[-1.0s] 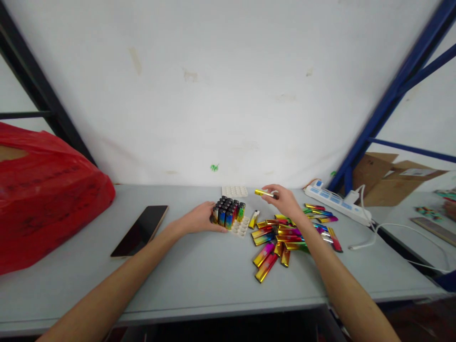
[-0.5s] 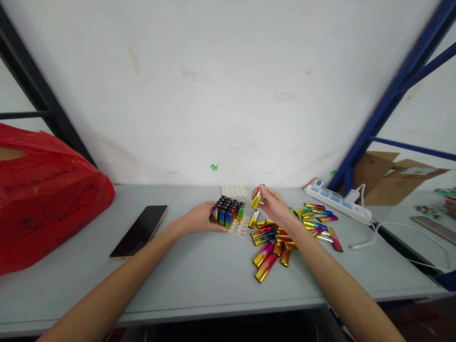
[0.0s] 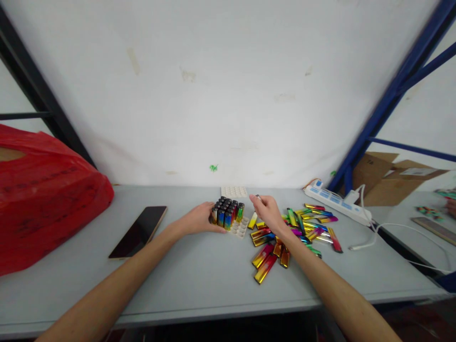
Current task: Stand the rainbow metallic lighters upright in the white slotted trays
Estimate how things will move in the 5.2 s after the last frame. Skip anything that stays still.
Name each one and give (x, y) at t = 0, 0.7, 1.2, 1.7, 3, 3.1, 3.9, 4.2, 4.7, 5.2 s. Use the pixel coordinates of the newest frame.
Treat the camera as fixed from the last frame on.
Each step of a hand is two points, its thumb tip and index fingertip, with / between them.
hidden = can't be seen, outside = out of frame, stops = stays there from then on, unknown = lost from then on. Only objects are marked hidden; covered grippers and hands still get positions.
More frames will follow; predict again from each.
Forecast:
silver and gold lighter: (258, 199) (256, 204) (253, 206) (246, 210) (241, 212) (241, 212) (241, 212) (241, 212) (241, 212) hidden
green and gold lighter: hidden hidden hidden hidden (291, 213) (293, 210) (260, 200) (257, 204) (250, 208) (242, 217)
right hand: (249, 196)/(260, 209) (249, 203)/(260, 212) (244, 202)/(247, 209) (235, 213)/(243, 219) (288, 203)/(295, 203) (288, 211)/(293, 207) (251, 196)/(257, 207) (250, 201)/(257, 213) (243, 203)/(249, 212) (238, 217)/(246, 224)

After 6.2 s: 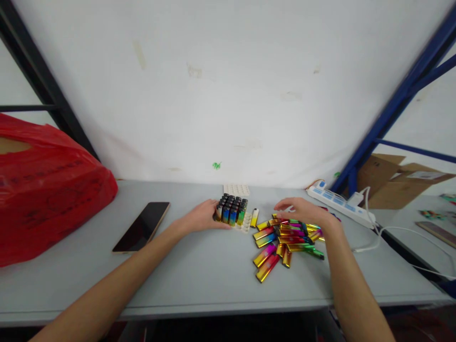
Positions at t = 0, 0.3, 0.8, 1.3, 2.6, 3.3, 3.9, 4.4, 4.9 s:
red and gold lighter: (280, 216) (274, 212) (260, 200) (259, 199) hidden (245, 216) (240, 219) stops
silver and gold lighter: (254, 218) (254, 218) (254, 218) (254, 218) (254, 218) (254, 218) (254, 218) (256, 220) (256, 205)
right hand: (277, 214)/(274, 212) (274, 217)/(275, 215) (259, 193)/(261, 201) (260, 192)/(256, 200) unknown

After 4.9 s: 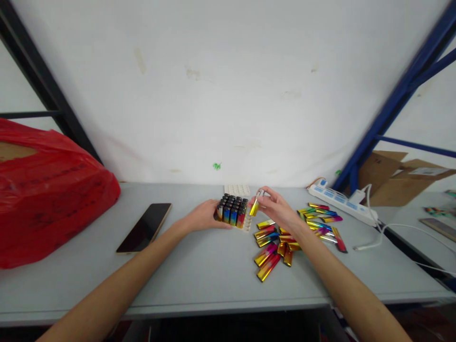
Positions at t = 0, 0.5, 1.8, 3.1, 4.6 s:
gold metallic lighter: (266, 224) (266, 224) (266, 224) (264, 216) (264, 197)
right hand: (258, 198)/(259, 197) (260, 190)/(264, 208) (257, 194)/(254, 198) (266, 218)/(265, 216) (257, 196)/(264, 205)

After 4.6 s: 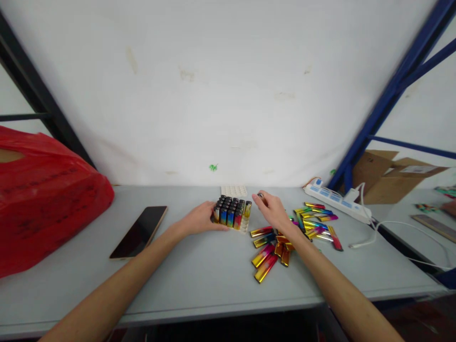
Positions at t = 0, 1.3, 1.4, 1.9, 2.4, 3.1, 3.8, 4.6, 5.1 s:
gold metallic lighter: (261, 198) (247, 213) (247, 213) (247, 213) (247, 213) (247, 213) (247, 213) hidden hidden
red and gold lighter: (261, 232) (261, 231) (259, 229) (258, 206) (258, 204) (255, 205) (253, 207) (248, 214) (246, 217)
right hand: (254, 196)/(261, 206) (265, 231)/(263, 229) (264, 229)/(264, 227) (260, 206)/(259, 201) (255, 196)/(254, 201) unknown

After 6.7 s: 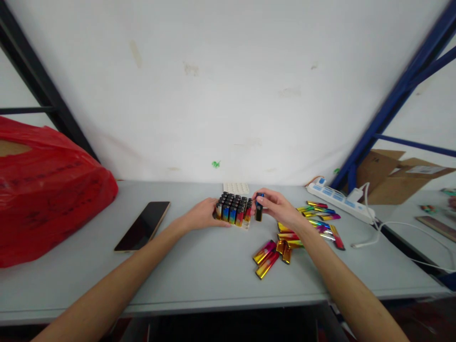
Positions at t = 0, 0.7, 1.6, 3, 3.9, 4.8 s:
blue and gold lighter: (259, 206) (260, 204) (255, 210) (247, 217) stops
magenta and gold lighter: (264, 252) (264, 252) (264, 252) (263, 252) (260, 197) (256, 211)
right hand: (258, 197)/(253, 200) (249, 202)/(259, 212) (249, 203)/(256, 212) (268, 254)/(262, 243) (256, 194)/(256, 203) (249, 206)/(255, 214)

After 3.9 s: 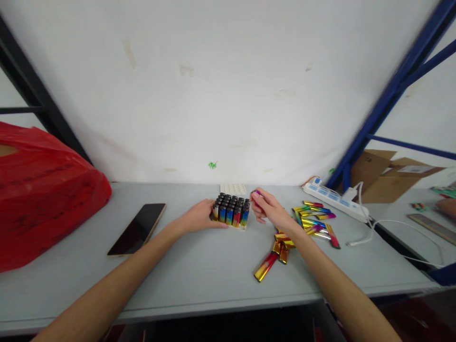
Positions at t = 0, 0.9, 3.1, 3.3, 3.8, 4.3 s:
white slotted tray filled with lighters: (230, 212) (230, 212) (231, 211) (231, 211) (226, 197) (227, 191)
empty white slotted tray: (233, 188) (233, 188) (238, 190) (245, 194) (253, 187) (239, 221)
magenta and gold lighter: (257, 198) (253, 212) (243, 219) stops
left hand: (227, 227)/(225, 211) (228, 228)/(225, 211) (228, 227)/(225, 210) (227, 227)/(225, 210) (225, 208)/(212, 203) (223, 203)/(213, 197)
right hand: (252, 195)/(253, 204) (246, 207)/(252, 215) (250, 203)/(242, 194) (254, 205)/(252, 201) (263, 199)/(260, 195) (258, 208)/(256, 209)

